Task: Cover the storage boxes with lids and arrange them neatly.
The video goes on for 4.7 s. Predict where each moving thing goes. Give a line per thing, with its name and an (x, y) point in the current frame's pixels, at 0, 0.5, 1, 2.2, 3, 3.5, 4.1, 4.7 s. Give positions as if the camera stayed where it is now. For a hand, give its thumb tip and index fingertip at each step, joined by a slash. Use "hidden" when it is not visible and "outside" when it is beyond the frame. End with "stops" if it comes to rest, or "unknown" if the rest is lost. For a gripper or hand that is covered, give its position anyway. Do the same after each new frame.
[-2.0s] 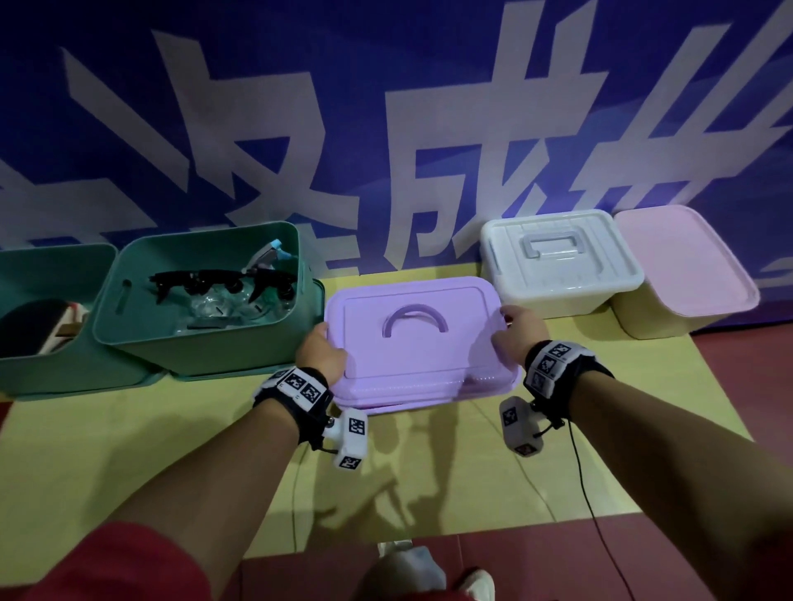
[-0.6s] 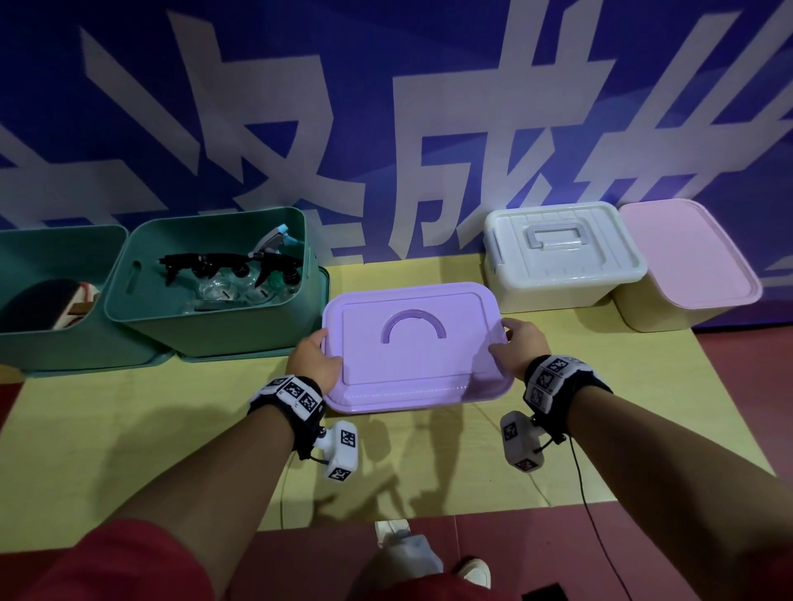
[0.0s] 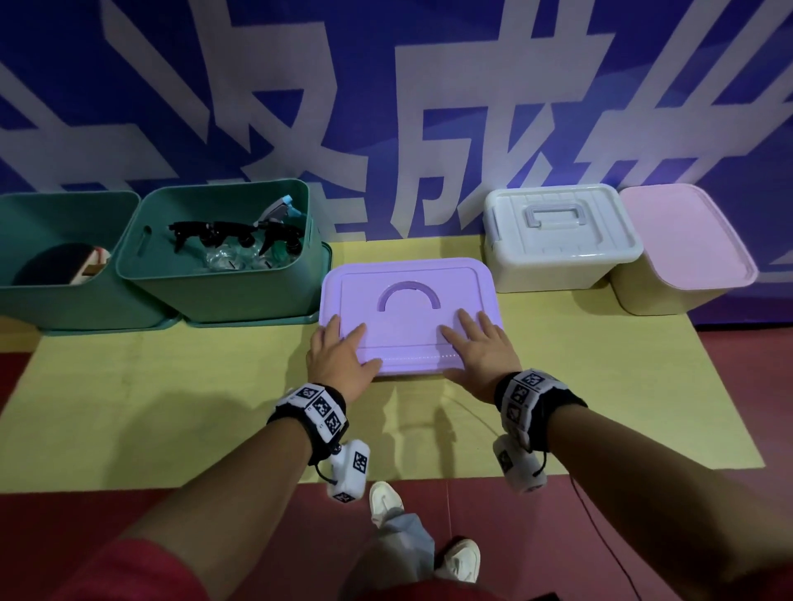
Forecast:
purple lid with handle: (410, 312) (412, 286) (409, 250) (412, 242) stops
pale purple storage box: (410, 372) (413, 344) (407, 305) (411, 295) stops
green bin with spray bottles: (226, 254) (226, 254) (226, 254) (226, 254) (226, 254) (226, 254) (232, 255) (240, 317)
green lid: (252, 322) (252, 322) (252, 322) (252, 322) (252, 322) (252, 322) (264, 337) (279, 395)
left hand: (374, 358)/(359, 323) (379, 331)/(365, 298) (378, 290)/(366, 260) (321, 338)/(321, 312) (174, 356)/(178, 340) (189, 342)/(191, 322) (178, 353)/(193, 334) (172, 417)/(189, 400)
right hand: (445, 368)/(443, 323) (449, 333)/(443, 296) (440, 293)/(439, 259) (417, 308)/(413, 277) (300, 332)/(314, 312) (308, 335)/(313, 314) (313, 347)/(313, 328) (323, 405)/(320, 385)

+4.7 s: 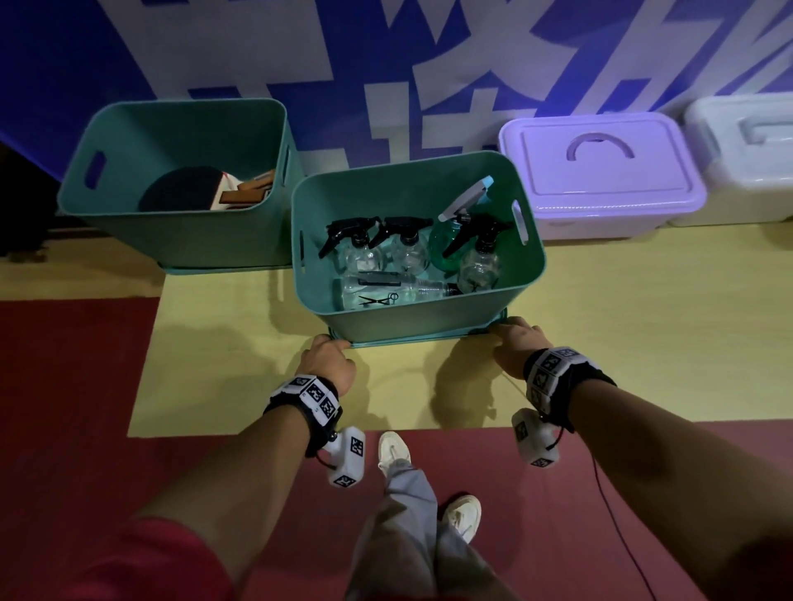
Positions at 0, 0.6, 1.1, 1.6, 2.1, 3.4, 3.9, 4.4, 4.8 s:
green bin with spray bottles: (416, 250) (430, 297) (432, 314) (436, 320) (436, 322) (417, 230) (412, 229) (424, 245) (424, 245)
green lid: (416, 338) (429, 379) (430, 359) stops
left hand: (341, 359)/(347, 342) (354, 412)/(362, 397) (332, 396)/(331, 386) (326, 328)/(329, 336) (320, 363)/(331, 343) (311, 249)/(321, 235) (311, 253)/(322, 239) (298, 236)/(305, 241) (346, 370)/(345, 363)
right hand: (506, 347)/(489, 327) (518, 392)/(515, 374) (578, 351)/(560, 341) (564, 313)/(554, 294) (561, 326)/(546, 308) (543, 246)/(524, 229) (531, 242)/(521, 226) (539, 233)/(527, 247) (520, 359)/(526, 339)

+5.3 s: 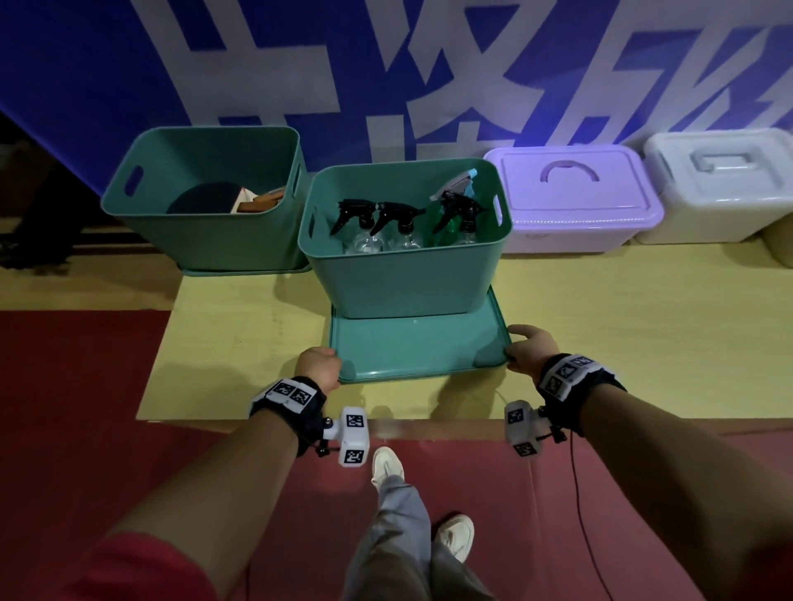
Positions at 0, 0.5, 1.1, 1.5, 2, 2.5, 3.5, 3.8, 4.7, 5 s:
green lid: (418, 341) (417, 331) (418, 331) (417, 332) (417, 275) (407, 251) (417, 243) (413, 241) stops
left hand: (335, 365)/(335, 354) (323, 349)/(329, 344) (318, 343)/(316, 352) (312, 340)/(315, 350) (300, 275)/(290, 262) (281, 201)/(281, 194) (318, 249)/(303, 224) (340, 279)/(308, 232) (344, 278)/(319, 226) (342, 281)/(311, 224)
right hand: (512, 352)/(505, 332) (518, 342)/(511, 331) (523, 341)/(523, 346) (527, 336)/(526, 344) (546, 256)/(545, 259) (509, 230)/(508, 212) (497, 246)/(503, 213) (455, 278)/(484, 235) stops

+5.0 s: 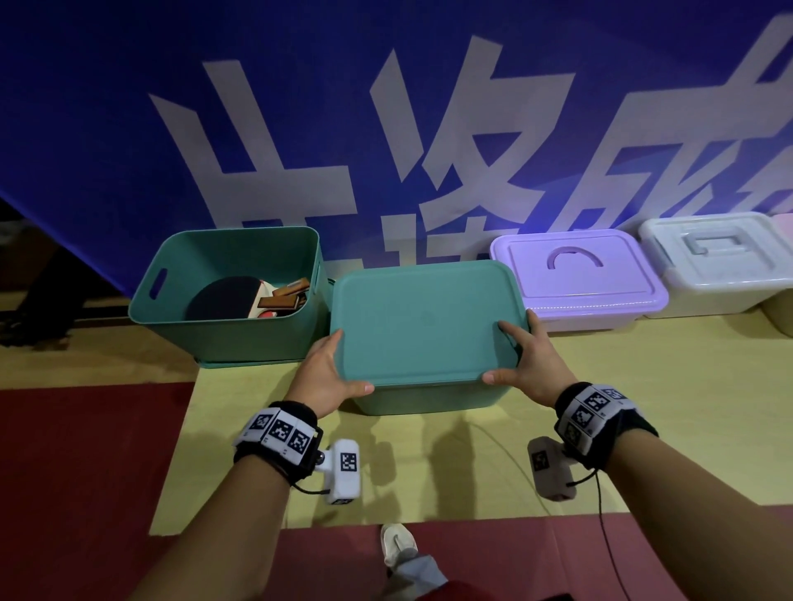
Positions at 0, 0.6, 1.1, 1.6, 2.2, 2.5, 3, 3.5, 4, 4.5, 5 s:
green bin with spray bottles: (430, 395) (430, 395) (430, 395) (430, 395) (430, 395) (432, 394) (431, 391) (425, 353) (425, 329) (427, 327) (424, 322)
green lid: (429, 321) (428, 322) (425, 330) (423, 329) (427, 322) (428, 322) (429, 318) (426, 283) (424, 262) stops
left hand: (372, 387)/(337, 328) (369, 353)/(341, 325) (371, 318)/(356, 272) (372, 319)/(356, 271) (390, 360)/(373, 323) (389, 390)/(378, 358) (373, 377)/(366, 359) (372, 334)/(364, 324) (378, 309)/(364, 303) (376, 307)/(364, 300) (364, 325)/(366, 311)
right hand: (482, 380)/(502, 326) (482, 346)/(503, 306) (465, 308)/(476, 259) (472, 313)/(475, 255) (484, 361)/(490, 314) (490, 386)/(490, 353) (480, 371)/(483, 350) (471, 329)/(471, 310) (467, 303)/(465, 280) (467, 300)/(466, 277) (475, 304)/(464, 288)

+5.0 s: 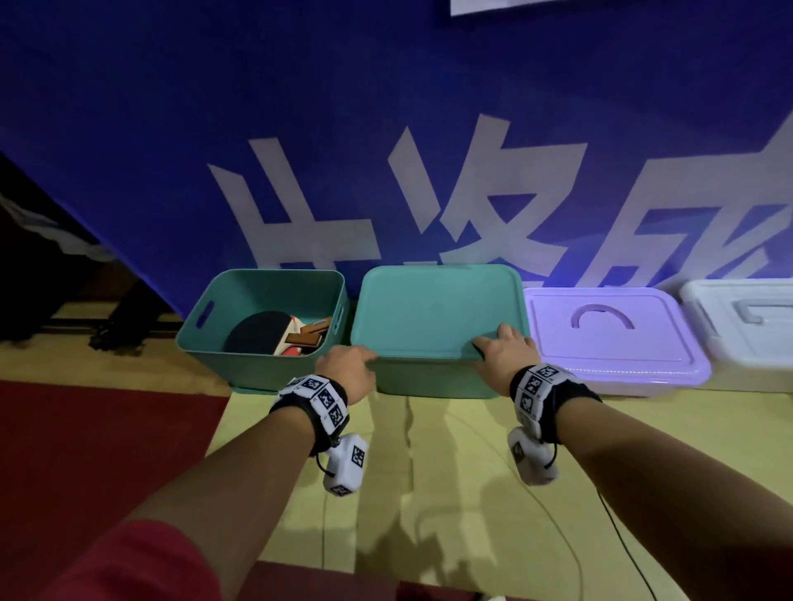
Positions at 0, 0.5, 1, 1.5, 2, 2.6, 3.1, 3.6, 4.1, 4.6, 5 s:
green bin with paddles: (265, 328) (265, 328) (265, 328) (265, 328) (258, 326) (244, 395) (219, 462) (167, 526) (85, 584) (59, 549) (81, 445)
green lid: (256, 392) (256, 392) (256, 392) (256, 392) (241, 387) (272, 466) (287, 521) (291, 543) (317, 507) stops
left hand: (370, 371)/(375, 356) (260, 363)/(269, 353) (177, 388)/(187, 385) (218, 403)/(229, 384) (216, 411)/(232, 390) (196, 483)/(225, 463) (183, 539)/(215, 521) (158, 554)/(166, 549) (131, 486)/(143, 485) (124, 484)/(149, 453) (153, 421)/(173, 401)
right hand: (483, 359)/(475, 341) (360, 353)/(359, 343) (310, 409)/(322, 396) (324, 417)/(331, 386) (331, 421)/(331, 394) (340, 493)/(344, 463) (347, 537)/(343, 524) (336, 556)/(333, 561) (303, 504)/(319, 508) (318, 493)/(317, 473) (323, 423)/(318, 412)

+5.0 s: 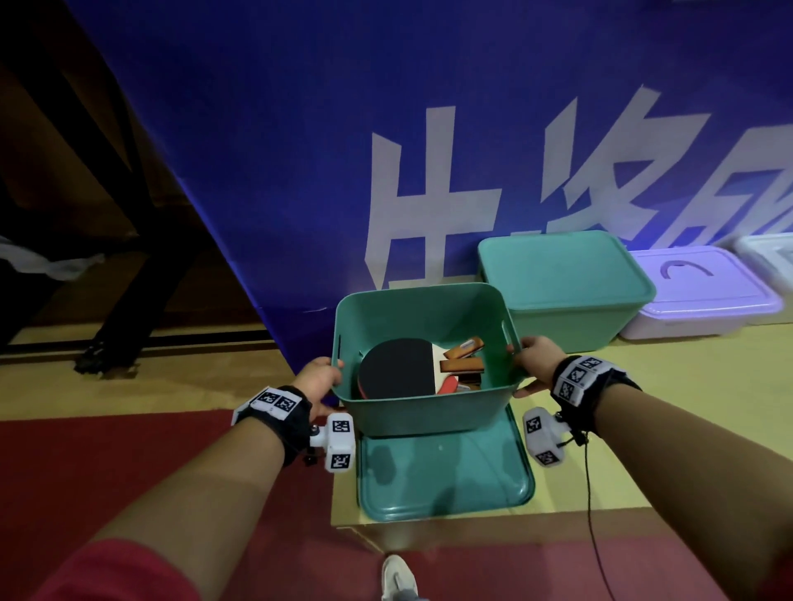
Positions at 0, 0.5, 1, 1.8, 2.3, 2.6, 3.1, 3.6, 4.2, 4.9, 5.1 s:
green bin with paddles: (426, 359) (422, 346) (442, 380) stops
green lid: (444, 468) (444, 468) (444, 468) (438, 456) (436, 450) (438, 431) (435, 378) (414, 349) (424, 338) stops
left hand: (337, 386)/(345, 367) (349, 372)/(351, 357) (357, 429)/(359, 427) (375, 508)/(371, 494) (354, 486)/(363, 480) (354, 450)/(358, 457) (351, 393)/(351, 389) (320, 310)/(327, 317) (343, 341)/(345, 323) (357, 351)/(341, 324) (368, 373)/(351, 341)
right hand: (517, 364)/(506, 356) (510, 359)/(502, 350) (528, 431)/(529, 431) (536, 479)/(531, 452) (550, 471)/(535, 450) (549, 437)/(552, 439) (541, 357)/(549, 361) (516, 323)/(512, 307) (505, 326)/(506, 316) (511, 341)/(502, 315) (498, 354)/(501, 318)

